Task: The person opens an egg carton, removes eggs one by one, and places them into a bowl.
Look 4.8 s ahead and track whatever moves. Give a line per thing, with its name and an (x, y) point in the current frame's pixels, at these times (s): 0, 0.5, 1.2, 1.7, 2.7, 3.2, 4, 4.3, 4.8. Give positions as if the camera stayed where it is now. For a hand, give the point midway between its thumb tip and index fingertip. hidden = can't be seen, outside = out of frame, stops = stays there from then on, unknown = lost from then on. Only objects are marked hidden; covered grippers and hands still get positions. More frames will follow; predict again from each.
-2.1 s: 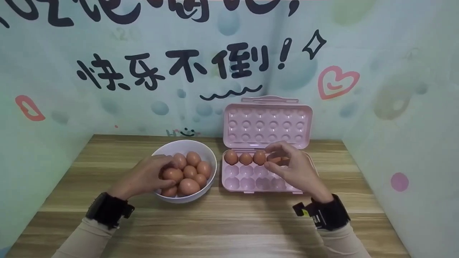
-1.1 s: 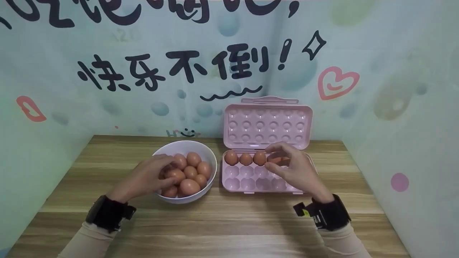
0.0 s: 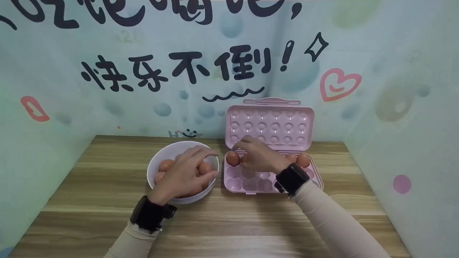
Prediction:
brown egg: (232, 158) (231, 159) (231, 159) (230, 158) (242, 166) (232, 176) (199, 161) (193, 163) (194, 171)
left hand: (217, 159) (220, 162) (220, 163) (220, 163) (228, 164) (236, 171) (203, 157) (197, 159) (199, 168)
right hand: (236, 152) (230, 158) (231, 159) (229, 159) (243, 159) (236, 168) (254, 152) stops

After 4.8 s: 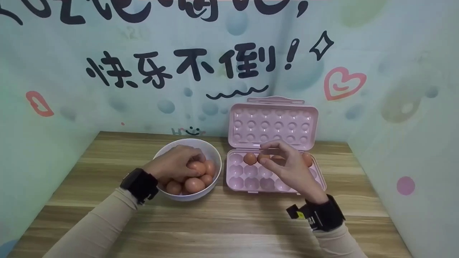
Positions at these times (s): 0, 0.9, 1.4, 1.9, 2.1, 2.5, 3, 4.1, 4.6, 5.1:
brown egg: (250, 158) (250, 158) (250, 158) (250, 158) (249, 158) (248, 157) (248, 156) (245, 166) (240, 174) (239, 172)
left hand: (202, 166) (205, 155) (219, 160) (230, 166) (233, 167) (234, 168) (231, 166) (234, 162) (239, 169) (240, 167)
right hand: (260, 149) (260, 147) (254, 145) (248, 152) (246, 158) (247, 159) (246, 156) (246, 161) (242, 168) (242, 167)

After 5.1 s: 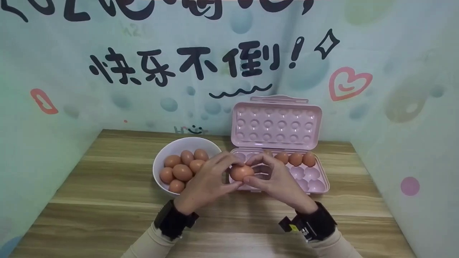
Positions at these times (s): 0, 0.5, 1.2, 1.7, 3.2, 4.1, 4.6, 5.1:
brown egg: (241, 173) (217, 151) (188, 152) (185, 156) hidden (185, 158) stops
left hand: (242, 168) (216, 148) (189, 148) (186, 152) (217, 150) (237, 163) stops
right hand: (244, 167) (261, 153) (264, 150) (264, 151) (267, 141) (264, 156) stops

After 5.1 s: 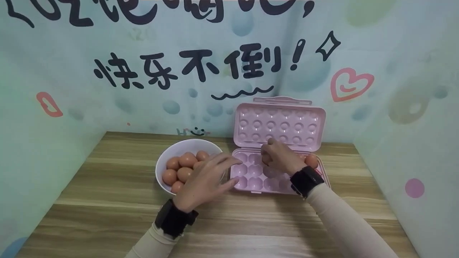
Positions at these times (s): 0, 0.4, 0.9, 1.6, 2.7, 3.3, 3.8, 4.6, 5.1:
brown egg: (268, 158) (269, 153) (266, 159) (256, 172) (203, 149) (195, 150) (199, 153) (205, 156) (205, 156)
left hand: (239, 165) (238, 162) (243, 161) (254, 167) (205, 145) (197, 146) (201, 146) (203, 146) (218, 150)
right hand: (265, 155) (265, 152) (265, 155) (256, 167) (271, 155) (271, 156) (272, 156) (281, 150) (283, 148)

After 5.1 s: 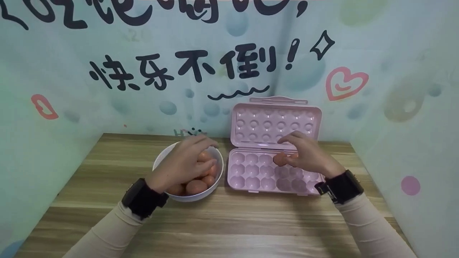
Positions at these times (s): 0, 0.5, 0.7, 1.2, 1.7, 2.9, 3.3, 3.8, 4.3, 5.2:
brown egg: (280, 159) (280, 159) (278, 159) (277, 158) (278, 157) (262, 169) (254, 176) (251, 178) (212, 156) (169, 163)
left hand: (215, 150) (236, 164) (240, 168) (242, 172) (242, 172) (246, 166) (250, 170) (252, 174) (213, 154) (169, 159)
right hand: (280, 147) (273, 151) (273, 153) (277, 158) (277, 158) (261, 165) (255, 172) (253, 173) (272, 157) (288, 149)

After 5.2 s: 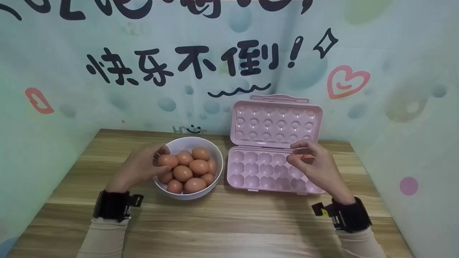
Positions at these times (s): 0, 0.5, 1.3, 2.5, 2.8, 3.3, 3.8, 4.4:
brown egg: (294, 158) (294, 158) (294, 158) (293, 157) (292, 156) (292, 151) (270, 157) (251, 172)
left hand: (168, 157) (168, 156) (190, 150) (243, 170) (243, 170) (242, 168) (244, 162) (250, 167)
right hand: (289, 148) (288, 149) (295, 146) (290, 153) (291, 156) (288, 150) (267, 153) (251, 166)

